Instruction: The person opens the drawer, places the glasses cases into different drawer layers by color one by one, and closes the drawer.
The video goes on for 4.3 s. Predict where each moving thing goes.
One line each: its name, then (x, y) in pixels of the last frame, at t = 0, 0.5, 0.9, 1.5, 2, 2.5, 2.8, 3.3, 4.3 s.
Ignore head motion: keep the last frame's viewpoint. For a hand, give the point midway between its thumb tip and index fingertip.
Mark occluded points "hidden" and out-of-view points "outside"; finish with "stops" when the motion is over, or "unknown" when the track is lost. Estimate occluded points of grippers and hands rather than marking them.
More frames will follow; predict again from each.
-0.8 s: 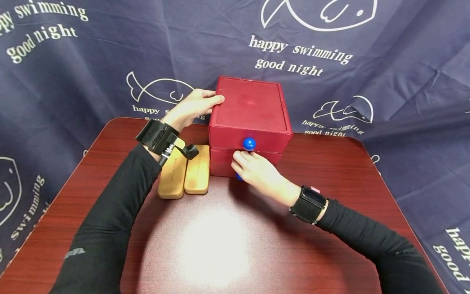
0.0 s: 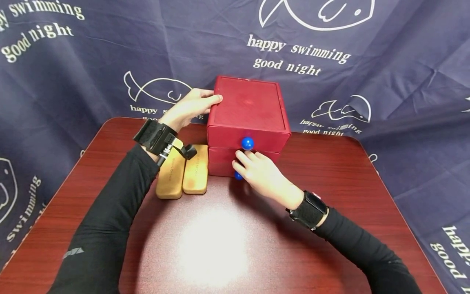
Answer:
red drawer with blue knob: (235, 171) (235, 171) (235, 171) (239, 170) (239, 170) (240, 170) (239, 171) (239, 175) (240, 186)
right hand: (238, 167) (236, 176) (231, 186) (232, 182) (230, 179) (227, 176) (226, 176) (227, 182) (226, 210)

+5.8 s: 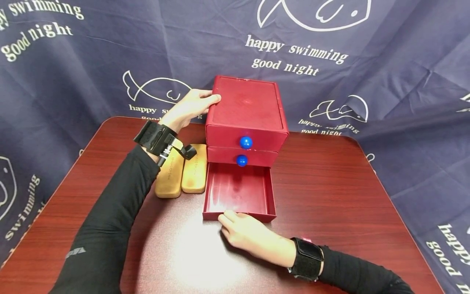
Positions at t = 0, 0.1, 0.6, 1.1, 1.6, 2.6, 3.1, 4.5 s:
left hand: (217, 94) (217, 94) (217, 94) (214, 94) (216, 94) (178, 135) (173, 158) (166, 171)
right hand: (226, 226) (226, 227) (226, 231) (244, 163) (280, 100) (275, 105) (278, 108) (278, 108)

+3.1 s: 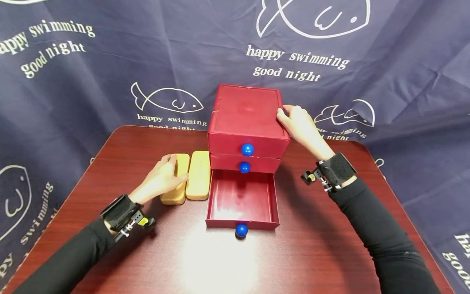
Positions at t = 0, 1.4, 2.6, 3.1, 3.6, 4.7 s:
yellow glasses case: (176, 178) (174, 174) (170, 173) (168, 175) (165, 175) (171, 145)
left hand: (177, 164) (170, 177) (167, 179) (164, 179) (163, 178) (170, 145)

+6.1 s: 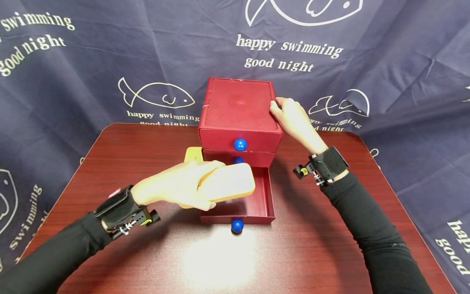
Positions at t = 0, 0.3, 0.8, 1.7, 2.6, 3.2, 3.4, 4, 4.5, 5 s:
yellow glasses case: (217, 185) (220, 189) (226, 189) (235, 188) (238, 185) (238, 182) stops
left hand: (218, 193) (219, 197) (222, 196) (233, 195) (234, 191) (233, 184) (233, 184) (232, 179) (233, 179) (234, 183)

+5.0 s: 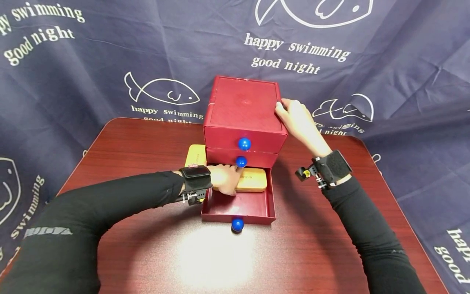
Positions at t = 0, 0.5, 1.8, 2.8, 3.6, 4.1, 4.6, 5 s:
yellow glasses case: (195, 159) (195, 159) (195, 159) (194, 169) (192, 168) (188, 167) stops
left hand: (236, 182) (233, 182) (189, 162) (192, 163) (191, 173) (186, 175) (184, 176) (180, 175)

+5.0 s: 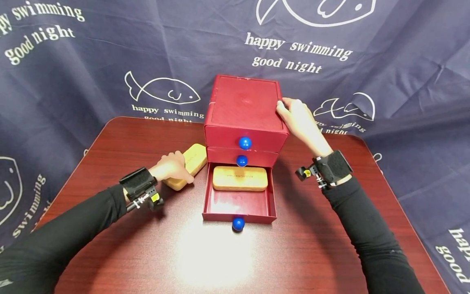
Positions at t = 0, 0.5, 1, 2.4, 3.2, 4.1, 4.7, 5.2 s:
yellow glasses case: (186, 167) (184, 166) (183, 166) (178, 168) (176, 169) (176, 168) (173, 170) (170, 170)
left hand: (181, 175) (179, 172) (179, 172) (171, 175) (170, 176) (168, 176) (164, 177) (159, 177)

